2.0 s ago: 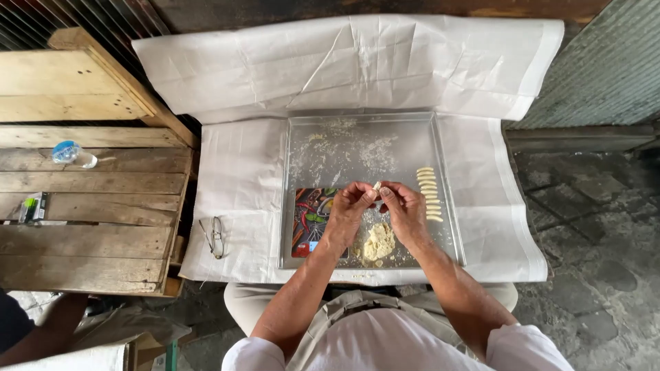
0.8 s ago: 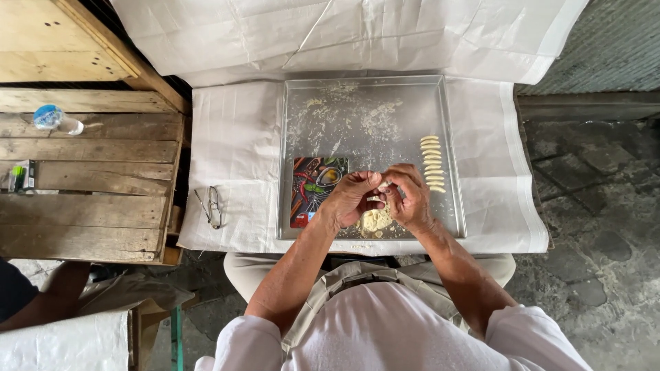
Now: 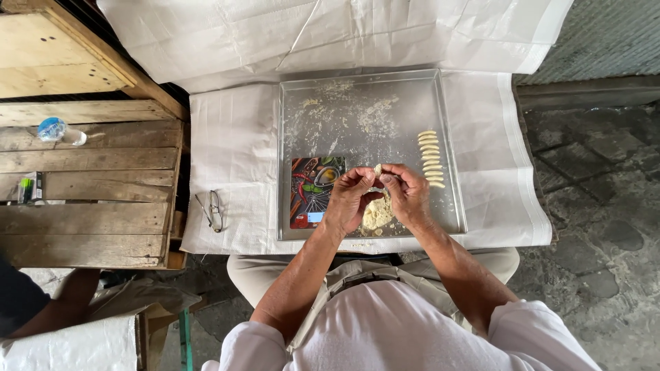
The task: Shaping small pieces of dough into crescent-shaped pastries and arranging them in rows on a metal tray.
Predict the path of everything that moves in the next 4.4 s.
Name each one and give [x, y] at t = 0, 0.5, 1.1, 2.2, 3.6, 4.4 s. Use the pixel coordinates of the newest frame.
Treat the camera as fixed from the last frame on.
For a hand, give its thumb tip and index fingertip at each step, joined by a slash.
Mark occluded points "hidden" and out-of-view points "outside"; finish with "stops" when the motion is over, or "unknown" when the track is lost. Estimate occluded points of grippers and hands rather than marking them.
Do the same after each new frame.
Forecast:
small piece of pale dough: [377, 169] [376, 177] [374, 180] [370, 185] stops
left hand: [374, 171]/[375, 176] [373, 177]/[375, 176] [370, 182]/[374, 184] [366, 187]/[368, 180] [366, 189]/[371, 195] [369, 185]/[368, 191]
right hand: [384, 174]/[384, 167] [381, 179]/[377, 180] [378, 180]/[375, 174] [375, 184]/[370, 187] [377, 187]/[379, 185] [376, 185]/[374, 188]

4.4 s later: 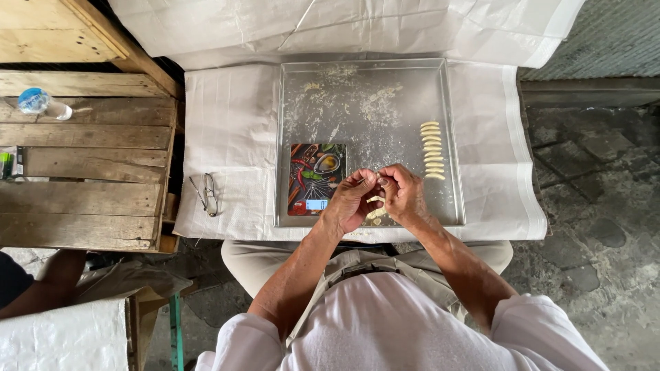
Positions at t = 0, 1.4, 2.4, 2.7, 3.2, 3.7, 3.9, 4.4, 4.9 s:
left hand: [377, 174]/[375, 180] [371, 181]/[376, 170] [365, 176]/[367, 194] [368, 181]/[371, 187] [370, 178]/[373, 187] [370, 179]/[370, 167] [361, 184]/[365, 170] [371, 180]/[374, 172] [371, 184]/[371, 180]
right hand: [382, 174]/[380, 177] [382, 182]/[373, 190] [366, 189]/[367, 179] [376, 177]/[375, 182] [384, 175]/[377, 174] [377, 177]/[372, 181] [374, 178]/[372, 188] [374, 175]/[375, 184] [377, 183]/[377, 191]

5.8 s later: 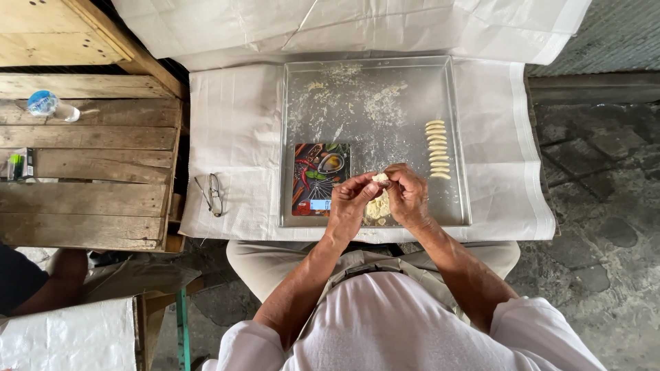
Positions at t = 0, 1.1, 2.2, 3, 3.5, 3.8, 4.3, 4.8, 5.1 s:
small piece of pale dough: [381, 177] [377, 185] [367, 186] [380, 188] [382, 183] [388, 187] [383, 185] [372, 189] [378, 185]
left hand: [378, 183]/[379, 175] [377, 184]/[378, 188] [371, 188]/[376, 187] [382, 194]/[387, 192] [381, 181]/[384, 186] [387, 181]/[387, 188] [378, 182]/[379, 190] [369, 178]/[367, 191] [376, 180]/[382, 192]
right hand: [383, 176]/[384, 184] [381, 182]/[379, 183] [373, 189]/[368, 184] [386, 187]/[378, 187] [386, 187]/[381, 182] [389, 185]/[386, 182] [386, 180]/[378, 183] [374, 187]/[365, 181] [382, 179]/[377, 186]

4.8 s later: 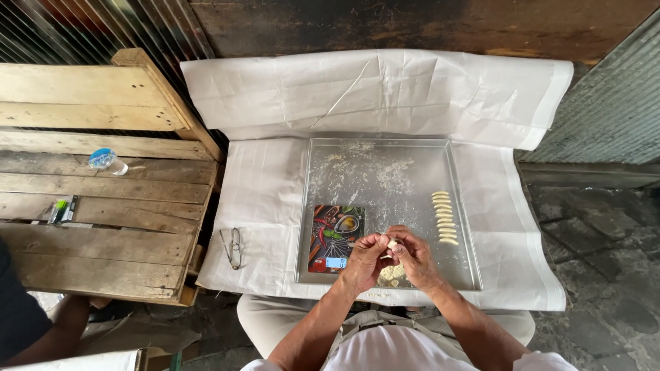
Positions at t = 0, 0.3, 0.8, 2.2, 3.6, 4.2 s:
small piece of pale dough: [392, 244] [397, 241] [396, 240] [416, 253] [392, 268] [377, 263]
left hand: [389, 235]/[387, 247] [395, 236]/[401, 247] [394, 243]/[397, 250] [416, 258]/[420, 243] [397, 271]/[393, 268] [380, 266]/[379, 256]
right hand: [394, 242]/[385, 237] [400, 236]/[395, 243] [399, 240]/[388, 235] [412, 251]/[410, 251] [392, 262]/[394, 274] [375, 259]/[378, 273]

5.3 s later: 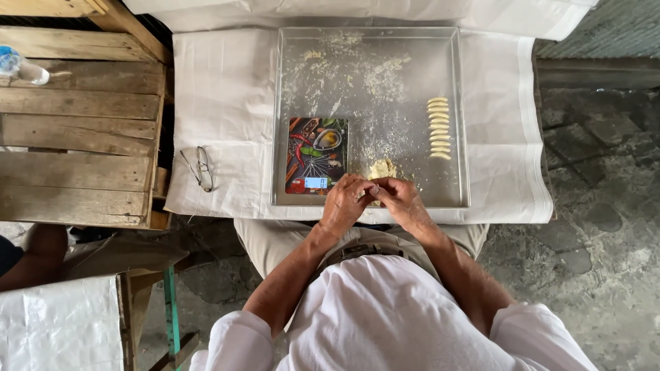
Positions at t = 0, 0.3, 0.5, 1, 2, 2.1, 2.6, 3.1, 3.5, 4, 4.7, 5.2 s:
small piece of pale dough: [368, 190] [373, 183] [377, 182] [386, 180] [378, 172] [376, 172] [382, 173] [380, 176] [380, 173] [373, 170] [374, 170] [376, 180]
left hand: [377, 192]/[372, 187] [385, 186]/[381, 175] [378, 173]/[378, 168] [383, 172]/[387, 173] [376, 168]/[377, 172] [372, 166]/[373, 172] [377, 167]/[379, 170] [375, 170]/[375, 172] [376, 164]/[376, 175] [369, 165]/[374, 172] [371, 170]/[372, 166] [369, 166]/[377, 177]
right hand: [369, 188]/[368, 187] [378, 175]/[375, 188] [383, 173]/[373, 178] [383, 179]/[386, 178] [385, 171]/[378, 174] [384, 172]/[379, 174] [384, 177]/[380, 176] [383, 178]/[379, 173] [383, 169]/[378, 170] [378, 164]/[382, 156] [377, 172]/[378, 179] [371, 180]/[375, 172]

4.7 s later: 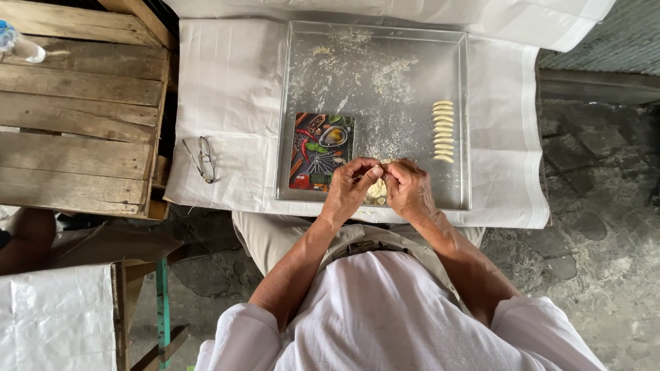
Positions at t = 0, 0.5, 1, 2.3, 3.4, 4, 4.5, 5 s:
right hand: [384, 171]/[385, 177] [381, 178]/[385, 170] [397, 166]/[389, 166] [383, 166]/[381, 163] [387, 164]/[387, 161] [382, 166]/[377, 170] [379, 170]/[386, 152] [389, 163]/[389, 167]

